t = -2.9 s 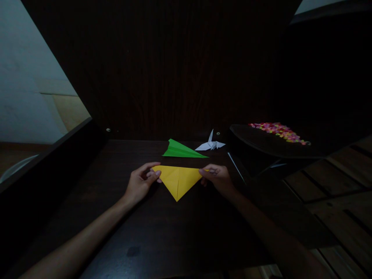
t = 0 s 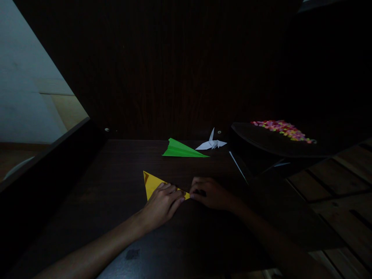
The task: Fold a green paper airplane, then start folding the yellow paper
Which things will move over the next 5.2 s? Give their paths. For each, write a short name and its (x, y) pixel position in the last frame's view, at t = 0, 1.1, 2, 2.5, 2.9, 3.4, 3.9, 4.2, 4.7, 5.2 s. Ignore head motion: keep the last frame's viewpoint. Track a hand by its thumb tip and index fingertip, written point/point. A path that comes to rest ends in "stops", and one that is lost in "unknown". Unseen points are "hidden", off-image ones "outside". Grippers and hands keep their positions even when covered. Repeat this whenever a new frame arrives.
yellow folded paper: (160, 188) (160, 188) (162, 193) (163, 187) (165, 186) (168, 189) (171, 195) (172, 197) (174, 200) (176, 202)
left hand: (183, 199)/(183, 201) (181, 197)/(183, 195) (155, 177)/(143, 171) (142, 176)/(154, 171) (152, 178)/(159, 171) (167, 204)/(167, 172) (171, 214)/(173, 176) (175, 215)/(175, 176) (179, 218)/(179, 174) (180, 219)/(182, 176)
right hand: (191, 196)/(190, 198) (193, 190)/(190, 192) (186, 200)/(185, 200) (187, 200)/(185, 200) (186, 200)/(183, 200) (184, 203)/(180, 201) (181, 205)/(176, 198) (180, 205)/(177, 195) (181, 198)/(181, 184) (181, 196)/(183, 188)

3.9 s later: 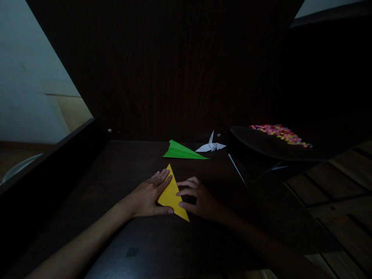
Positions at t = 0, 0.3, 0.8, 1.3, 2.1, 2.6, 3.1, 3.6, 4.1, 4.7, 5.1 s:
yellow folded paper: (171, 195) (172, 196) (174, 199) (175, 201) (174, 205) stops
left hand: (171, 213)/(173, 176) (175, 214)/(175, 176) (178, 217)/(179, 174) (179, 218)/(182, 176) (178, 227)/(185, 185) (178, 227)/(185, 186) (179, 228)/(185, 187) (179, 228)/(185, 187) (179, 225)/(183, 189) (178, 228)/(183, 189) (177, 231)/(185, 186)
right hand: (180, 205)/(176, 198) (180, 205)/(177, 195) (181, 197)/(180, 184) (181, 195)/(183, 188) (180, 197)/(179, 194) (181, 198)/(179, 195) (182, 198)/(179, 193) (183, 198)/(180, 197) (183, 200)/(179, 194) (182, 198)/(178, 198) (181, 197)/(179, 199)

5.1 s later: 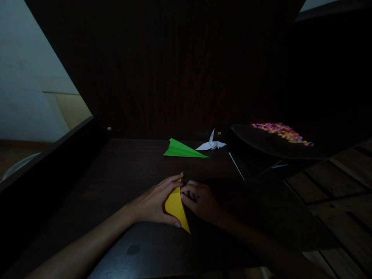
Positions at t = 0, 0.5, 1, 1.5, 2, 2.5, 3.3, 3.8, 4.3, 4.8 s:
yellow folded paper: (175, 205) (176, 204) (179, 198) (179, 191) (180, 189) (183, 186) (177, 196) (177, 197) (177, 195) (174, 197)
left hand: (178, 229)/(185, 184) (178, 228)/(185, 179) (179, 220)/(181, 173) (178, 210)/(178, 172) (179, 201)/(177, 172) (178, 199)/(178, 172) (177, 193)/(179, 179) (178, 193)/(180, 183) (178, 191)/(177, 181) (179, 192)/(179, 186)
right hand: (182, 195)/(180, 197) (183, 194)/(178, 194) (180, 200)/(180, 203) (184, 192)/(176, 197) (190, 204)/(176, 191) (193, 186)/(183, 185) (185, 187)/(189, 195) (184, 190)/(189, 188) (184, 186)/(186, 182) (184, 185)/(185, 190)

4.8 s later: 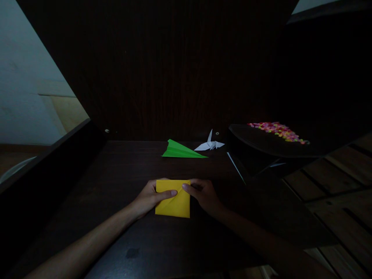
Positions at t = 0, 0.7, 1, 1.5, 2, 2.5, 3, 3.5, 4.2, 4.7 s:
yellow folded paper: (173, 198) (171, 201) (172, 202) (172, 202) (173, 202) (176, 199) (173, 186) (180, 181) (181, 182) (182, 183)
left hand: (178, 193)/(177, 187) (179, 196)/(178, 190) (179, 197)/(178, 192) (179, 197)/(178, 186) (175, 184)/(179, 188) (172, 178)/(178, 186) (160, 167)/(171, 173) (172, 179)/(176, 184) (168, 178)/(175, 186) (169, 179)/(174, 189)
right hand: (183, 186)/(184, 191) (183, 186)/(181, 190) (184, 186)/(183, 191) (183, 188)/(185, 191) (186, 183)/(186, 191) (187, 181)/(187, 186) (185, 183)/(186, 187) (193, 174)/(194, 179) stops

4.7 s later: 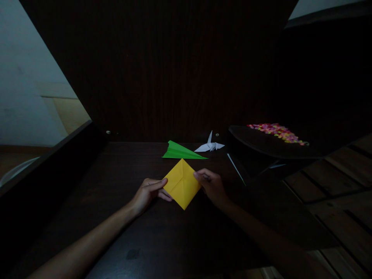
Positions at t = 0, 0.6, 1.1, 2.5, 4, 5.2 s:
yellow folded paper: (183, 184) (180, 176) (180, 172) (178, 176) (176, 178) (173, 181)
left hand: (169, 180)/(174, 190) (170, 179)/(173, 185) (171, 180)/(172, 179) (167, 184)/(170, 174) (176, 191)/(171, 173) (172, 184)/(169, 175)
right hand: (195, 173)/(195, 180) (197, 171)/(196, 178) (197, 173)/(194, 177) (191, 179)/(192, 174) (189, 179)/(190, 185) (184, 186)/(187, 195)

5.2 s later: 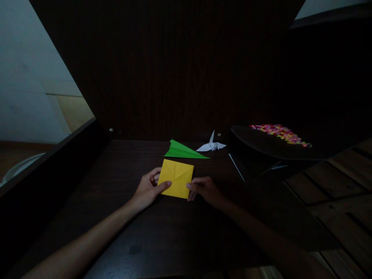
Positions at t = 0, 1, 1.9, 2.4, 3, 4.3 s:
yellow folded paper: (176, 179) (179, 175) (182, 184) (181, 195) (177, 195) (177, 196)
left hand: (174, 182)/(171, 173) (169, 174)/(172, 174) (179, 194)/(178, 177) (181, 202)/(183, 196) (181, 198)/(183, 194) (181, 197)/(183, 195)
right hand: (186, 185)/(188, 193) (191, 179)/(193, 187) (190, 181)/(190, 185) (188, 183)/(188, 191) (190, 181)/(194, 190) (193, 179)/(194, 188)

